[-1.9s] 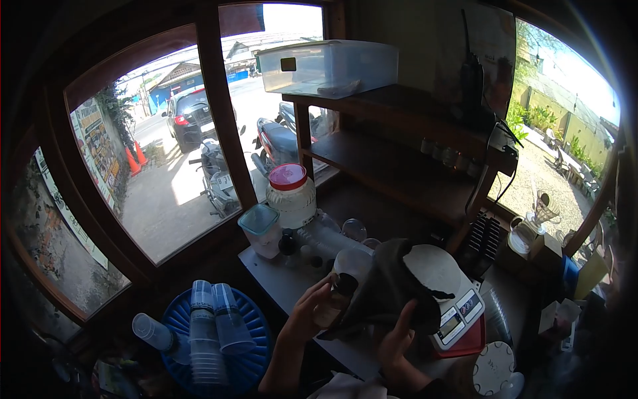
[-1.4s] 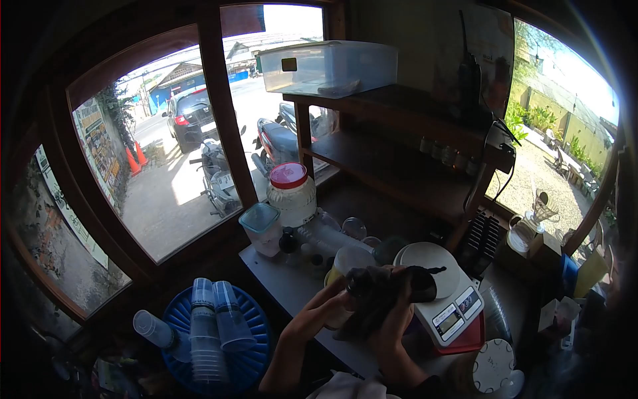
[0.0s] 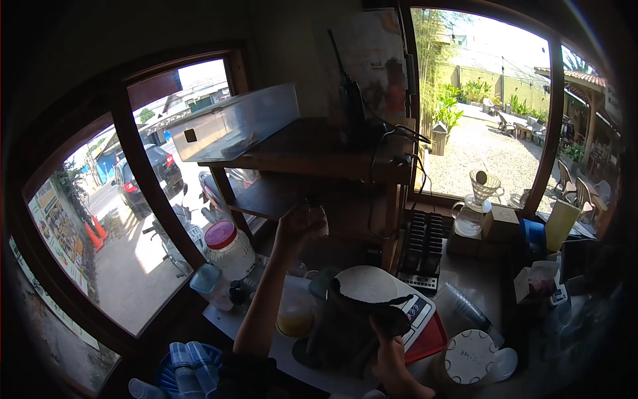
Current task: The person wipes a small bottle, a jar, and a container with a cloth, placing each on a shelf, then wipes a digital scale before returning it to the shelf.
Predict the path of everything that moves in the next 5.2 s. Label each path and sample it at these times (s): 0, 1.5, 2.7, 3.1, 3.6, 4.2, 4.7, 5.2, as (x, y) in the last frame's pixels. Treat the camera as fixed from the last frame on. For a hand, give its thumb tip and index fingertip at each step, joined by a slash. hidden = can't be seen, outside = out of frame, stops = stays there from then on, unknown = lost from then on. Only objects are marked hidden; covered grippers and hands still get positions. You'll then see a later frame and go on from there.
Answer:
dark cloth: (351, 325) (337, 315) (344, 333) (316, 333) (322, 328) (305, 348) (316, 350) (325, 340)
small black-capped bottle: (315, 217) hidden (313, 181) stops
black-capped bottle with handwritten label: hidden hidden (254, 312) (289, 328) (279, 322) (278, 312) (293, 326) (276, 310)
left hand: (324, 222)/(319, 209) (305, 199)/(308, 183) (244, 308)/(238, 292) (282, 336)/(288, 306) (248, 314)/(288, 313) (247, 298)/(281, 306) (289, 335)/(306, 321) (284, 304)/(280, 298)
right hand: (373, 319)/(369, 314) (352, 316)/(355, 314) (369, 326)/(362, 319) (308, 329)/(304, 312) (319, 322)/(311, 314) (306, 351)/(298, 331) (313, 346)/(315, 316) (344, 331)/(344, 308)

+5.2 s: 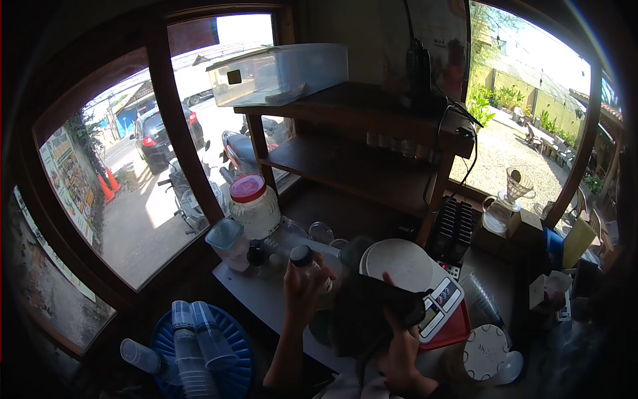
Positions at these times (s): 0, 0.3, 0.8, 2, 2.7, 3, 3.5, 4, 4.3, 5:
dark cloth: (369, 312) (346, 281) (384, 299) (382, 292) (378, 298) (379, 295) (385, 290) (335, 296) (323, 309) (347, 292)
black-capped bottle with handwritten label: (311, 273) (323, 281) (341, 292) (413, 163) hidden hidden hidden (431, 158) stops
left hand: (326, 267)/(319, 260) (326, 308)/(336, 269) (333, 291)/(340, 262) (418, 161)/(414, 152) (425, 157)/(427, 154) (422, 160)/(423, 159) (406, 155)/(404, 144) (270, 251)/(265, 240) (277, 268)/(274, 256) (265, 266)/(262, 260)
right hand: (394, 303)/(392, 278) (333, 319)/(335, 284) (395, 287)/(384, 266) (409, 285)/(389, 287) (407, 310)/(402, 291) (385, 305)/(398, 282) (411, 281)/(402, 274) (361, 282)/(343, 274) (341, 294)/(325, 288) (390, 274)/(379, 268)

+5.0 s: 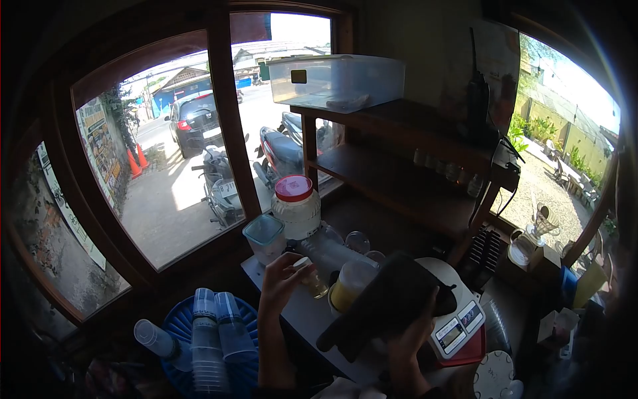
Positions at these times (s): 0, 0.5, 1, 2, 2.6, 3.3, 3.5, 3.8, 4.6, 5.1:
dark cloth: (389, 302) (365, 313) (368, 318) (378, 321) (372, 315) (402, 314) (429, 311) (424, 306) (417, 307) (416, 307)
small white-capped bottle: (312, 279) (346, 297) (351, 309) (355, 297) (368, 290) (384, 281) (426, 263) (455, 214) hidden hidden
left hand: (313, 269)/(308, 262) (357, 305)/(348, 281) (349, 328)/(356, 296) (330, 283)/(359, 286) (374, 323)/(376, 310) (375, 279)/(392, 274) (424, 271)/(426, 252) (456, 226)/(452, 211) (461, 190)/(457, 172) (460, 183)/(459, 177)
right hand: (433, 290)/(420, 283) (355, 306)/(356, 290) (368, 297)/(344, 301) (379, 320)/(384, 300) (372, 310)/(380, 304) (401, 317)/(401, 298) (467, 299)/(451, 284) (476, 289)/(465, 273) (451, 311)/(442, 301) (450, 311)/(442, 301)

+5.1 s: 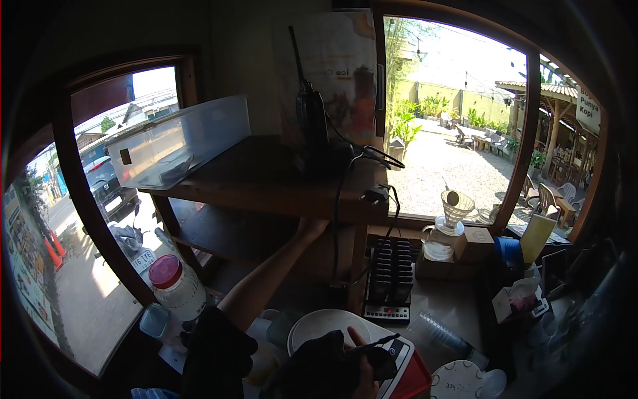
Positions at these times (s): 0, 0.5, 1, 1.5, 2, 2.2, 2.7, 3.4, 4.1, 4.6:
dark cloth: (319, 369) (314, 377) (282, 398) (277, 398) (285, 391) (288, 381) (250, 393) (270, 388) (232, 392) (306, 390)
brown bottle with black cap: hidden hidden hidden (232, 359) (198, 355) (194, 372) (226, 384) (230, 389) (240, 389) (246, 389)
left hand: (335, 210)/(332, 204) (302, 223)/(298, 209) (204, 351)/(204, 337) (237, 359)/(231, 345) (199, 355)/(188, 341) (185, 365)/(184, 346) (219, 389)/(219, 359) outside/(228, 364) (200, 378)/(241, 358) (211, 384)/(258, 373)
right hand: (360, 363)/(349, 352) (354, 364)/(345, 350) (286, 388)/(286, 372) (278, 396)/(278, 383) (289, 387)/(291, 374) (295, 391)/(302, 374) (236, 397)/(237, 372) (256, 391)/(256, 372) outside/(235, 378) (327, 398)/(310, 370)

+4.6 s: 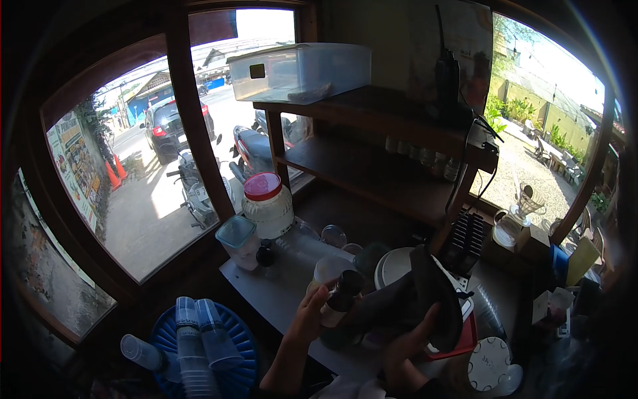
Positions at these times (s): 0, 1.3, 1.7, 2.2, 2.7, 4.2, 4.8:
dark cloth: (409, 299) (400, 295) (396, 299) (400, 291) (403, 286) (355, 285) (349, 299)
brown bottle with black cap: (340, 298) (337, 248) (373, 236) (421, 167) hidden (426, 161) (426, 161)
left hand: (312, 285)/(353, 285) (329, 252)/(346, 239) (383, 250)/(369, 223) (428, 173)/(423, 163) (421, 161)/(419, 153) (276, 239)/(275, 231) (273, 244)/(274, 241)
right hand: (429, 306)/(416, 280) (409, 301)/(397, 290) (412, 296)/(405, 289) (426, 288)/(414, 284) (422, 290)/(409, 288) (359, 291)/(360, 282) (360, 299)/(360, 290)

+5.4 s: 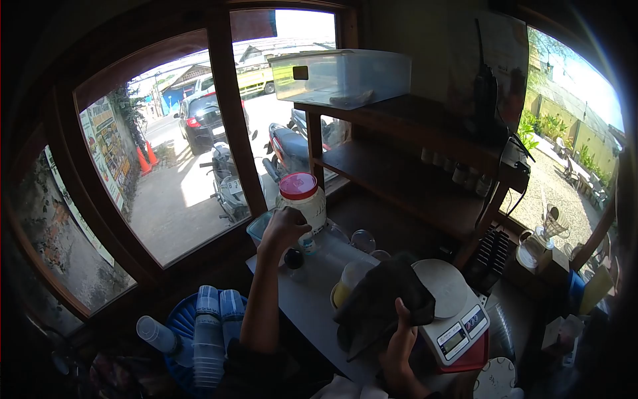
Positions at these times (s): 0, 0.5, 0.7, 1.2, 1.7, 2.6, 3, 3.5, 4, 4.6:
dark cloth: (384, 301) (382, 303) (385, 320) (411, 327) (390, 310) (363, 309) (419, 308) (415, 312) (403, 314) (432, 320)
dark-capped bottle with white label: (303, 236) (353, 303) (366, 309) (366, 313) (357, 305) (356, 288) (377, 307) (375, 324) (380, 298) (404, 318)
left hand: (308, 229)/(303, 225) (369, 278)/(365, 274) (375, 313)/(384, 285) (350, 314)/(379, 302) (348, 318)/(359, 285) (319, 272)/(360, 277) (348, 276)/(378, 282) (377, 294)/(396, 289) (369, 298)/(383, 279) (413, 336)/(416, 300)
right hand: (401, 302)/(397, 295) (375, 308)/(367, 294) (390, 303)/(372, 298) (425, 319)/(418, 300) (381, 335)/(380, 322) (353, 342)/(348, 323) (435, 313)/(416, 291) (452, 286)/(429, 281) (388, 308)/(389, 287) (428, 308)/(433, 302)

